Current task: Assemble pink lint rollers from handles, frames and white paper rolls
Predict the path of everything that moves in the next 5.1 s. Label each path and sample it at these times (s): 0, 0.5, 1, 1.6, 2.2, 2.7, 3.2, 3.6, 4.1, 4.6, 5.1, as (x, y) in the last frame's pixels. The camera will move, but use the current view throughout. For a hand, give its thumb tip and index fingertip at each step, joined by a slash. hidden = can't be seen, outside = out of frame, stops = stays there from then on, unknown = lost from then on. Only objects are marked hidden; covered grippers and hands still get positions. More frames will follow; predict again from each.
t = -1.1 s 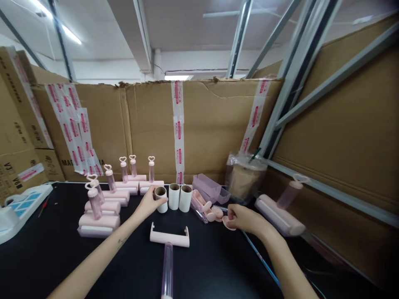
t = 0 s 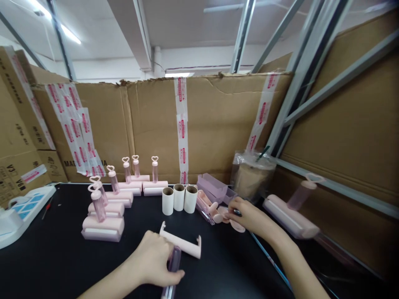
pink roller frame: (181, 243) (185, 231) (181, 234) (173, 236) (177, 250) (173, 241) (179, 251) (175, 254) (177, 246) (177, 251) (176, 256)
translucent purple handle: (173, 272) (160, 237) hidden hidden hidden (159, 233) (157, 243) (156, 244) hidden hidden hidden
clear-handled screwdriver: hidden hidden hidden (246, 198) (205, 225) (212, 222) (214, 229) (213, 230) (209, 227) (209, 228) (207, 231)
left hand: (181, 271)/(168, 263) (167, 244)/(169, 229) (170, 241)/(172, 238) (170, 246)/(176, 238) (172, 255)/(171, 253) (164, 250)/(162, 228) (174, 250)/(175, 240) (171, 251)/(177, 236) (173, 255)/(177, 236) (172, 254)/(177, 241) (173, 260)/(177, 247)
right hand: (225, 214)/(231, 218) (230, 197)/(226, 196) (232, 208)/(232, 203) (234, 198)/(235, 196) (202, 224)/(199, 222) (208, 220)/(204, 217) (206, 228)/(203, 228) (206, 232)/(203, 230) (203, 229)/(199, 228) stops

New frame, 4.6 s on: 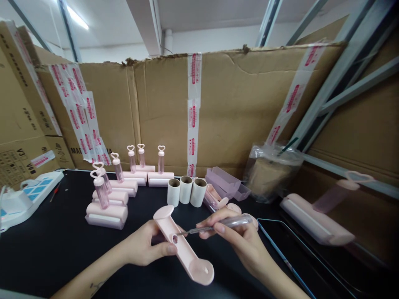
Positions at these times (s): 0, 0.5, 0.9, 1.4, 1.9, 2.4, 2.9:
pink roller frame: (182, 246) (180, 250) (176, 250) (176, 228) (188, 222) (216, 177) (214, 184)
translucent purple handle: hidden hidden hidden (157, 229) (167, 234) (166, 232) (173, 233)
clear-handled screwdriver: (221, 225) (217, 228) (211, 229) (258, 214) (213, 243) hidden hidden
left hand: (177, 249)/(183, 235) (178, 255)/(183, 241) (177, 254)/(179, 245) (176, 235)/(176, 223) (176, 249)/(179, 230) (173, 244)/(189, 246) (178, 248)/(191, 251)
right hand: (215, 223)/(210, 224) (212, 224)/(209, 225) (209, 227)/(204, 226) (240, 208)/(233, 221) (198, 232)/(196, 231) (216, 185)/(223, 188) (214, 186)/(217, 190)

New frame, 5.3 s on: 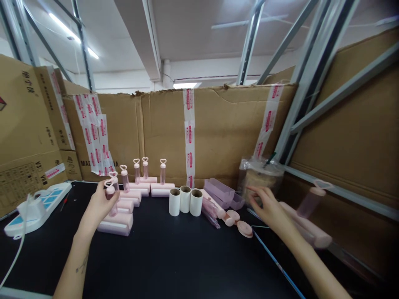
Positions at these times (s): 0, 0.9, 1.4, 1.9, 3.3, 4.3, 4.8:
white paper roll: (196, 203) (196, 203) (196, 203) (196, 203) (196, 203) (187, 204) (187, 206)
white paper roll: (114, 226) (195, 246) (178, 229) (180, 238) (189, 251) (170, 219) (173, 228)
pink roller frame: (117, 218) (189, 231) (168, 219) (171, 228) (182, 258) (170, 230) (175, 238)
translucent purple handle: (112, 200) (168, 211) (153, 201) (156, 207) (173, 271) (164, 261) (177, 264)
translucent purple cover: (115, 231) (198, 250) (225, 234) (239, 192) (231, 191) stops
left hand: (120, 190)/(111, 180) (170, 206)/(168, 196) (148, 190)/(149, 190) (152, 196)/(152, 194) (178, 224)/(179, 230) (156, 203)/(160, 209) (172, 224)/(170, 219)

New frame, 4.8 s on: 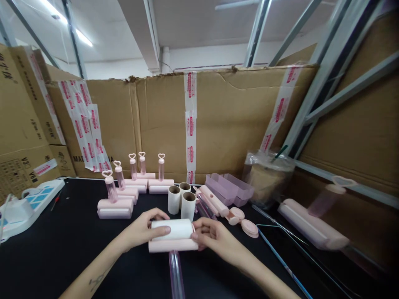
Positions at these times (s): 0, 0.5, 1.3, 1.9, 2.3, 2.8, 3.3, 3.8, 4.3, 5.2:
white paper roll: (172, 229) (160, 268) (175, 260) (173, 259) (174, 247) (156, 225) (172, 217) (179, 230) (161, 204) (158, 206)
pink roller frame: (173, 245) (169, 287) (171, 287) (168, 282) (173, 272) (175, 256) (177, 250) stops
translucent purple handle: (176, 275) (175, 284) outside outside (177, 296) (177, 286) (175, 280) stops
pink round end cap: hidden hidden hidden hidden hidden hidden hidden hidden (234, 201) (238, 212)
left hand: (171, 228)/(169, 221) (187, 280)/(183, 263) (198, 277)/(193, 259) (195, 272)/(189, 259) (194, 253)/(190, 244) (166, 201)/(171, 205) (171, 222)/(180, 208) (176, 236)/(189, 221) (166, 209)/(162, 191) (154, 194)/(148, 180)
right hand: (189, 236)/(190, 230) (187, 270)/(189, 255) (194, 261)/(196, 253) (188, 259)/(192, 253) (193, 249)/(193, 240) (196, 243)/(195, 233) (194, 231)/(190, 216) (196, 242)/(187, 224) (234, 208)/(234, 197) (237, 210)/(239, 212)

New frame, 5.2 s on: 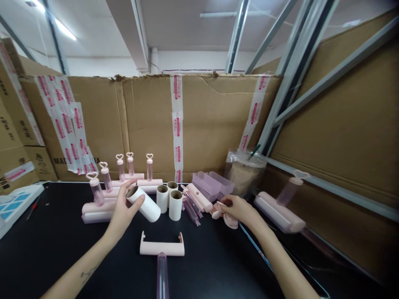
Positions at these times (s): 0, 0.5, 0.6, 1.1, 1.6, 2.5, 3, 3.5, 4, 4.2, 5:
white paper roll: (144, 204) (154, 207) (156, 210) (164, 215) (161, 208) (149, 204) (152, 199) stops
clear-handled screwdriver: (238, 205) (238, 205) (238, 205) (238, 205) (238, 205) (238, 205) (238, 205) (240, 206) (238, 181) (217, 202) (202, 212)
pink roller frame: (162, 248) (162, 248) (162, 248) (162, 248) (162, 248) (162, 248) (162, 248) (171, 273) (169, 231) (169, 230) (175, 239)
translucent purple handle: (162, 277) (162, 277) (162, 277) (162, 277) (162, 277) (162, 277) (162, 277) (155, 274) (150, 234) (151, 236) (154, 241)
pink round end cap: hidden hidden hidden hidden (185, 215) (227, 216) stops
left hand: (142, 194)/(136, 179) (147, 195)/(145, 190) (149, 197)/(149, 195) (161, 214)/(151, 205) (153, 203)/(148, 195) (153, 207)/(146, 188) (169, 250)/(148, 255) (147, 278)/(152, 271) (167, 240)/(169, 225) (166, 235)/(166, 237) (170, 249)/(174, 242)
right hand: (219, 204)/(221, 205) (208, 197)/(205, 195) (190, 211)/(187, 204) (182, 219)/(181, 211) (192, 215)/(186, 205) (228, 220)/(231, 219) (241, 196)/(240, 199) (232, 195)/(233, 191) (237, 174)/(235, 170) (223, 188)/(220, 190) (207, 214)/(204, 214)

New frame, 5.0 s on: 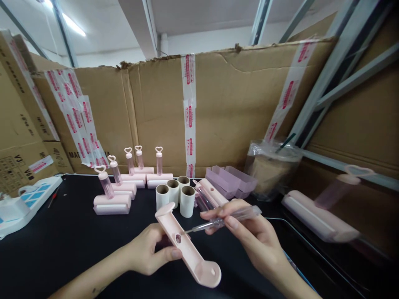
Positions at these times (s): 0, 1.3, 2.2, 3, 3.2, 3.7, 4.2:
clear-handled screwdriver: (223, 220) (207, 218) (205, 218) (205, 219) (204, 222) (214, 221) (204, 218)
pink roller frame: (186, 246) (179, 248) (179, 246) (178, 249) (179, 253) (179, 245) (177, 245)
translucent purple handle: (163, 242) (156, 239) (155, 239) (155, 239) (155, 242) (154, 240) (153, 237)
left hand: (181, 252)/(186, 244) (176, 251)/(183, 236) (176, 248)/(183, 241) (178, 250)/(184, 243) (177, 253)/(185, 244) (175, 249)/(185, 237) (175, 249)/(184, 241)
right hand: (227, 217)/(222, 216) (217, 214)/(214, 216) (216, 215)/(212, 217) (211, 216)/(208, 217) (213, 216)/(209, 218) (221, 222)/(217, 222) (214, 217)/(211, 218)

